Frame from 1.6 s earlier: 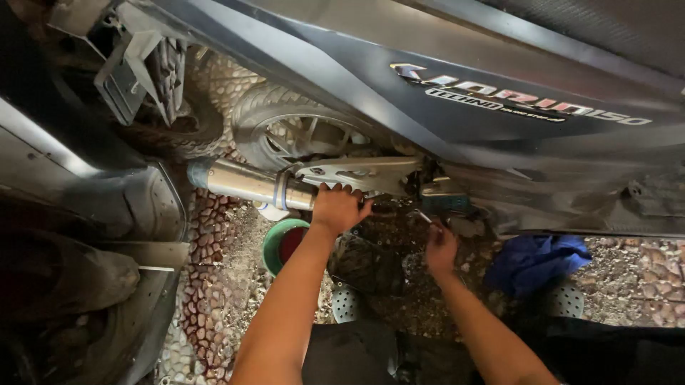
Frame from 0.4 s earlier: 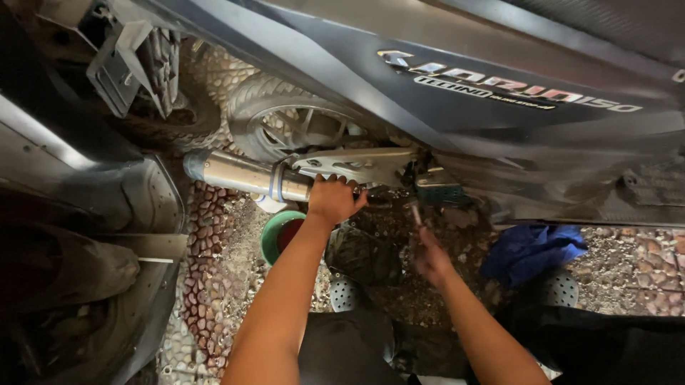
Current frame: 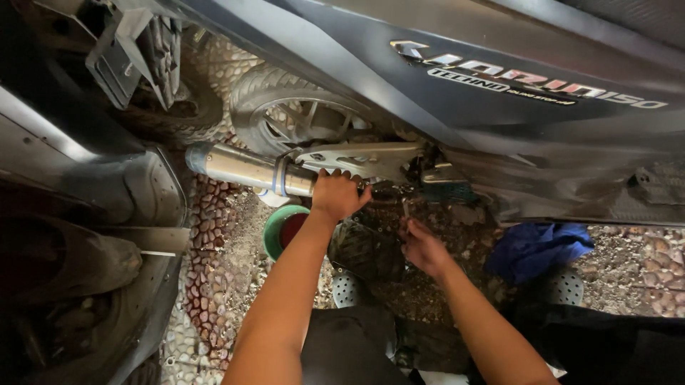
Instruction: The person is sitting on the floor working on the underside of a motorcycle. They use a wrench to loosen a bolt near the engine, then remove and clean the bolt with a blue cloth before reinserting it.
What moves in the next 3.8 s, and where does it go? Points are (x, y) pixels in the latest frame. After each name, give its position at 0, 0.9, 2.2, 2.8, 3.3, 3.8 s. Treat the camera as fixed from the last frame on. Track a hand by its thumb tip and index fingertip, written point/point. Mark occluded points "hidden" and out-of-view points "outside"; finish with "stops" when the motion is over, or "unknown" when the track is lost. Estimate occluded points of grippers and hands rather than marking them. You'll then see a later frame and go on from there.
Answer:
silver metal wrench: (407, 212) (414, 209) (436, 213) (417, 207) (414, 207) (433, 212)
right hand: (412, 224)/(407, 218) (414, 215)/(413, 211) (443, 221)/(446, 214) (416, 215)/(418, 209) (412, 212)/(409, 210) (433, 215)/(439, 204)

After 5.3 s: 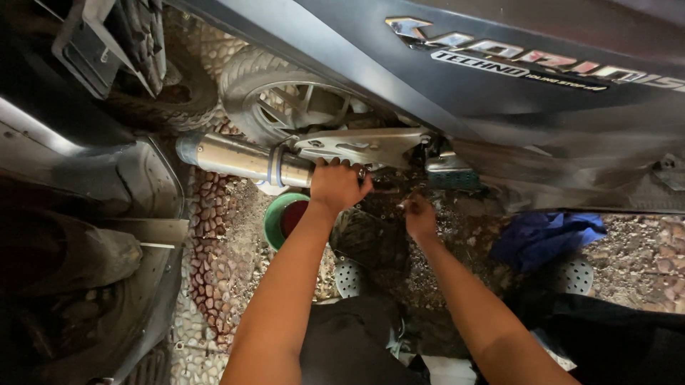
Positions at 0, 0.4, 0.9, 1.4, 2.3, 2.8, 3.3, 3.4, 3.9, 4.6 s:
silver metal wrench: (407, 200) (437, 196) (434, 200) (401, 202) (437, 191) (437, 205) hidden hidden hidden (433, 203)
right hand: (406, 202)/(407, 199) (442, 199)/(461, 194) (436, 210)/(438, 207) (401, 204)/(401, 198) (447, 203)/(445, 192) (437, 213)/(440, 212) (423, 185)/(420, 186) (423, 186)/(424, 185) (421, 187)/(422, 182) (442, 212)/(443, 201)

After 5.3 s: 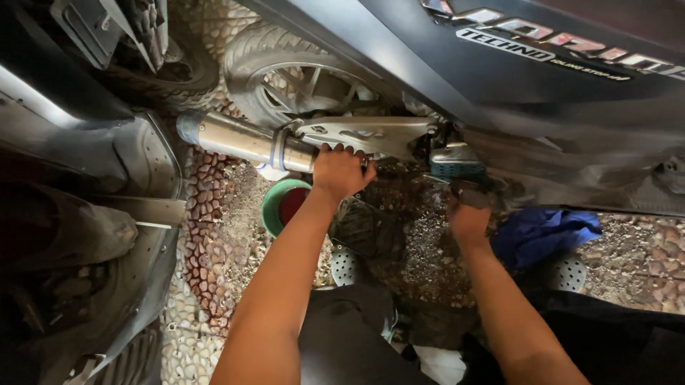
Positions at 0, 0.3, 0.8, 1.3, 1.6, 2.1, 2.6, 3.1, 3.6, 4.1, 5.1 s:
silver metal wrench: (439, 180) (438, 187) (436, 198) (400, 195) (404, 192) (423, 183) (442, 183) (416, 196) (406, 194) (405, 192) hidden
right hand: (453, 197)/(454, 186) (455, 191)/(452, 181) (433, 207)/(431, 203) (409, 193)/(407, 192) (408, 190)/(408, 190) (421, 187)/(421, 183) (445, 184)/(460, 176) (415, 207)/(406, 205) (407, 196)/(410, 190) (409, 189)/(408, 187) (456, 196)/(462, 183)

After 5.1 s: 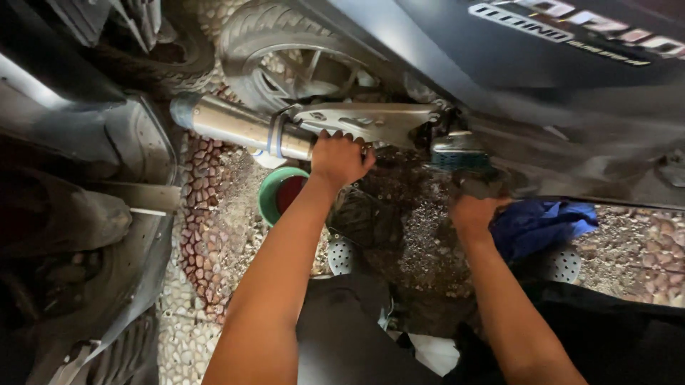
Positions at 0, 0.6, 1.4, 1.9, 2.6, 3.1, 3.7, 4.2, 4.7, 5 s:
silver metal wrench: hidden (413, 191) (403, 183) (440, 176) (436, 196) (466, 188) (455, 195) (454, 198) hidden hidden
left hand: (371, 153)/(352, 156) (371, 153)/(354, 151) (371, 153)/(356, 150) (373, 153)/(356, 151) (381, 153)/(376, 153) (420, 170)/(416, 164) (418, 164)/(414, 168) (419, 166)/(411, 165) (413, 163)/(419, 167) (418, 162)/(419, 166)
right hand: (457, 188)/(464, 174) (408, 195)/(407, 194) (407, 182)/(406, 181) (450, 186)/(453, 178) (449, 201)/(453, 191) (454, 194)/(448, 198) (449, 197)/(443, 197) (447, 206)/(441, 204) stops

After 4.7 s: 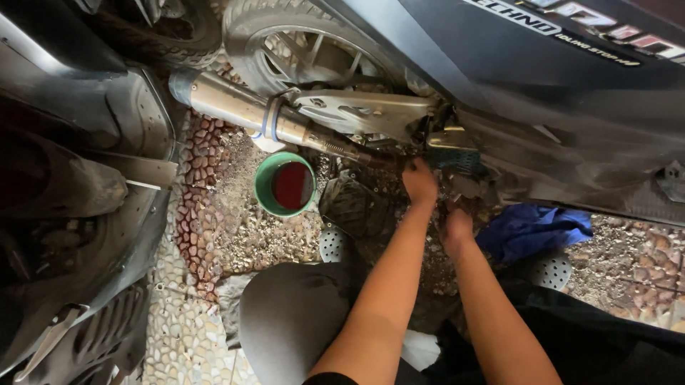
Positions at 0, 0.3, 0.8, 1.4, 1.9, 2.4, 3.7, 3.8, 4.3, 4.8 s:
silver metal wrench: hidden hidden hidden (437, 186) (438, 166) (442, 168) (444, 187) (441, 185) (433, 205) (430, 192)
left hand: (417, 157)/(422, 162) (421, 157)/(422, 161) (419, 160)/(427, 165) (411, 179)/(413, 177) (422, 185)/(425, 177) (425, 183)/(422, 166) (402, 203)/(401, 194) (402, 195)/(398, 185) (398, 186)/(392, 164) (408, 162)/(410, 149)
right hand: (449, 202)/(444, 201) (447, 204)/(440, 200) (449, 209)/(443, 201) (450, 197)/(452, 193) (451, 171)/(459, 172) (456, 173)/(464, 176) (449, 192)/(453, 190) (452, 196)/(457, 197) (441, 202)/(442, 199) (422, 192)/(421, 184)

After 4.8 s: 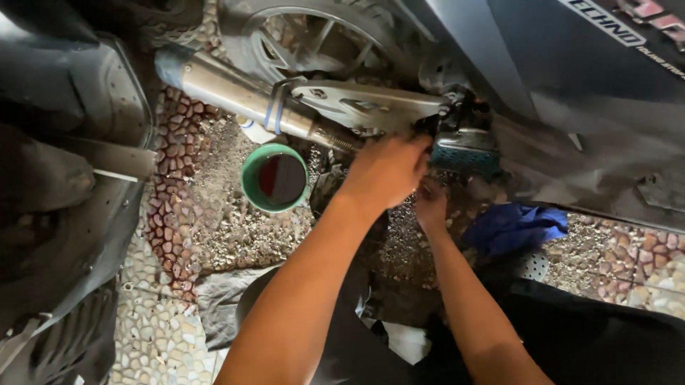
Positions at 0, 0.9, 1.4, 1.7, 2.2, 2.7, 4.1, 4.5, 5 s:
silver metal wrench: (425, 186) (428, 171) (445, 167) (433, 173) (417, 181) (420, 174) (417, 178) (418, 175) (444, 168)
left hand: (423, 159)/(424, 145) (417, 146)/(416, 133) (424, 137)/(422, 127) (420, 136)/(418, 129) (416, 138)/(418, 126) stops
right hand: (417, 185)/(417, 178) (429, 178)/(430, 172) (460, 177)/(465, 169) (444, 188)/(453, 176) (421, 189)/(422, 184) (419, 179)/(417, 175) (416, 186)/(414, 185) (417, 178)/(415, 176) (457, 175)/(465, 179)

